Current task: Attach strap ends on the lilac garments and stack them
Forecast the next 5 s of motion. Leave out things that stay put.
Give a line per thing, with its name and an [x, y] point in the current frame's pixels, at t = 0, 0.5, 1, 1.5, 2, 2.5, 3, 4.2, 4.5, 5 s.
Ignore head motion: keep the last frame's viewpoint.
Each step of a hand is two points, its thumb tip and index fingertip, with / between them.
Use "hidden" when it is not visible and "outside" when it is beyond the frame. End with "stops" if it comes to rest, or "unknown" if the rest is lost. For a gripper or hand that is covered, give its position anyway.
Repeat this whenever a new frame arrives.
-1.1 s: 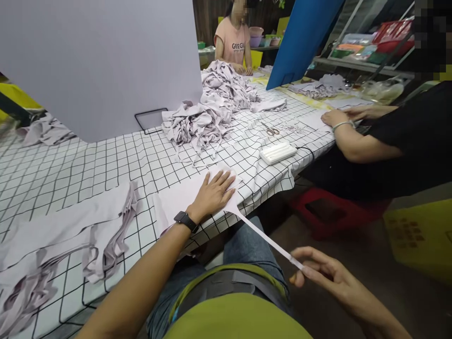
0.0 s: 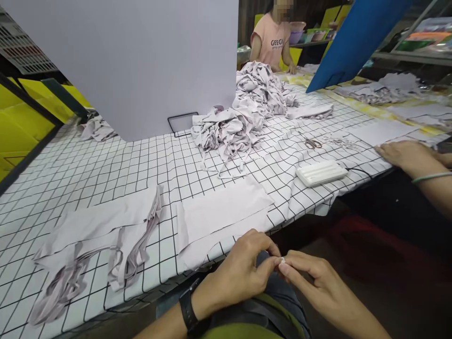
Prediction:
lilac strappy garment: [223, 217] [220, 212] [221, 212] [220, 212] [219, 212] [220, 211] [225, 212] [219, 225] [214, 230] [216, 223]
left hand: [276, 258]/[280, 263] [260, 229]/[262, 231] [250, 209]/[254, 215] [253, 210]/[254, 219] [253, 210]/[253, 219] [252, 211]/[250, 220] [218, 216]/[223, 209] [203, 239]/[206, 221] [210, 271]/[220, 256] [234, 276]/[235, 281]
right hand: [278, 264]/[286, 289] [268, 237]/[266, 243] [257, 206]/[262, 222] [256, 201]/[262, 216] [253, 201]/[261, 217] [247, 205]/[260, 220] [262, 251]/[262, 253] outside [256, 316]/[247, 293] [232, 281]/[240, 306]

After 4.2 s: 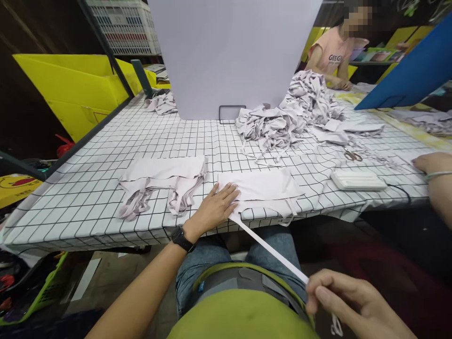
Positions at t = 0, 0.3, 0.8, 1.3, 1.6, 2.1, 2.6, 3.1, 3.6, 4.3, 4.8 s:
lilac strappy garment: [258, 192] [264, 184] [261, 181] [261, 180] [260, 178] [258, 175] [258, 170] [255, 172] [256, 172] [259, 172] [261, 175]
left hand: [236, 205]/[240, 193] [251, 217]/[261, 209] [269, 226]/[272, 228] [261, 222]/[264, 227] [253, 216]/[255, 220] [250, 205]/[251, 203] [253, 196]/[254, 201] [253, 196]/[254, 202] [252, 197]/[252, 205] [231, 192]/[237, 188] [217, 179]/[220, 178]
right hand: [310, 275]/[304, 290] [292, 245]/[279, 239] [268, 228]/[269, 250] [261, 229]/[268, 250] [259, 224]/[255, 235] [263, 202]/[263, 217] [258, 188]/[260, 203] [256, 189]/[260, 201] [252, 189]/[261, 203] [286, 181]/[290, 190] [286, 165]/[293, 168]

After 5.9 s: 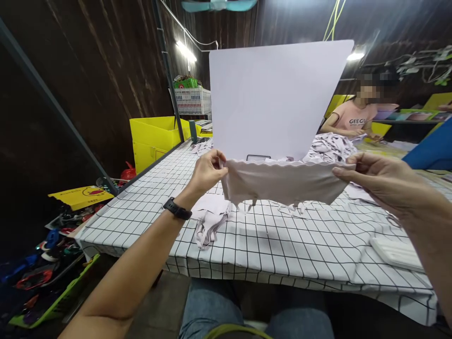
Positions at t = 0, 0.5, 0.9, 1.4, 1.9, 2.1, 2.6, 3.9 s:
lilac strappy garment: [284, 183] [221, 189] [171, 222] [197, 204] stops
lilac strappy garment: hidden hidden hidden hidden hidden hidden [286, 169] [268, 228]
left hand: [228, 171]/[227, 164] [160, 172]/[161, 162] [125, 199]/[129, 194] [172, 194]/[177, 188] [189, 188]/[190, 185] [210, 193]/[214, 191] [267, 197]/[267, 196] [282, 202]/[284, 206]

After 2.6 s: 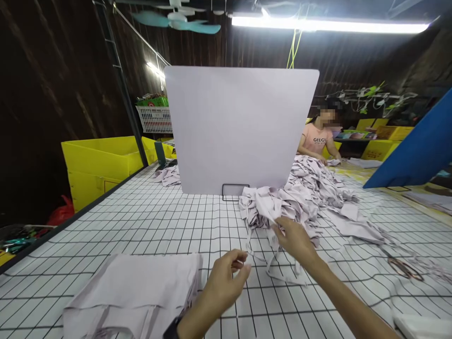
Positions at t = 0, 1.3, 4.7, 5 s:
lilac strappy garment: [270, 207] [257, 325] hidden outside
left hand: [250, 265]/[251, 260] [272, 267]/[275, 273] outside outside/[216, 334]
right hand: [272, 225]/[271, 230] [286, 262]/[283, 264] unknown

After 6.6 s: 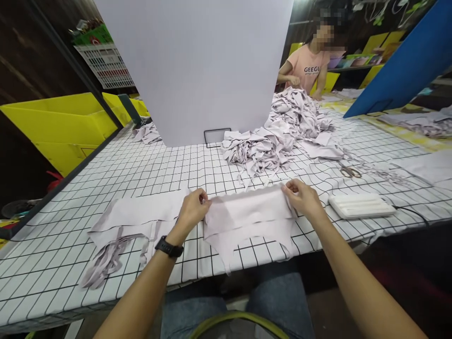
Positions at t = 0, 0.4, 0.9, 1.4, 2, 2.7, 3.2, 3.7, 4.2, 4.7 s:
lilac strappy garment: [249, 219] [245, 213] [242, 217] [242, 219] [247, 220] [243, 213] [240, 210] [240, 209] [240, 209] [247, 211]
left hand: [208, 202]/[208, 202] [253, 214]/[259, 208] [294, 244]/[286, 218] [293, 242]/[285, 218] [294, 238]/[299, 227] [265, 230]/[273, 226] [265, 214]/[267, 219] [269, 211]/[270, 219] [266, 214]/[267, 225] [240, 221]/[245, 213]
right hand: [280, 188]/[285, 192] [312, 237]/[312, 253] [292, 269]/[290, 278] outside outside/[346, 308] [297, 257]/[291, 250] [277, 216]/[278, 228] [272, 207]/[277, 219] [266, 209]/[275, 223] [264, 273]/[263, 278]

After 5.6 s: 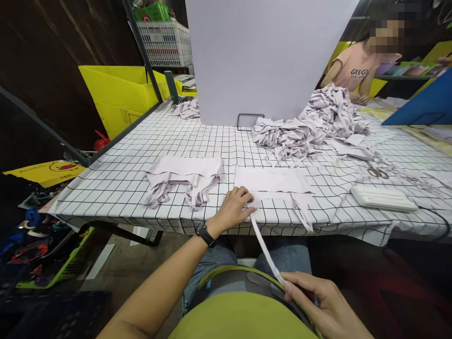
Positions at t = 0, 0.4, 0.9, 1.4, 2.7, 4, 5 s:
lilac strappy garment: [271, 186] [272, 185] [273, 180] [272, 178] [271, 178] [270, 183] [279, 180]
left hand: [255, 209]/[253, 204] [255, 208]/[256, 204] [270, 224]/[272, 231] [263, 197]/[265, 195] [262, 186]/[261, 194] [240, 182]/[247, 179] [238, 163]/[239, 160]
right hand: [280, 284]/[274, 291] [304, 265]/[289, 262] [273, 227]/[265, 223] [272, 199]/[269, 206] [264, 178]/[266, 190] [295, 178]/[295, 189] [316, 156]/[318, 158]

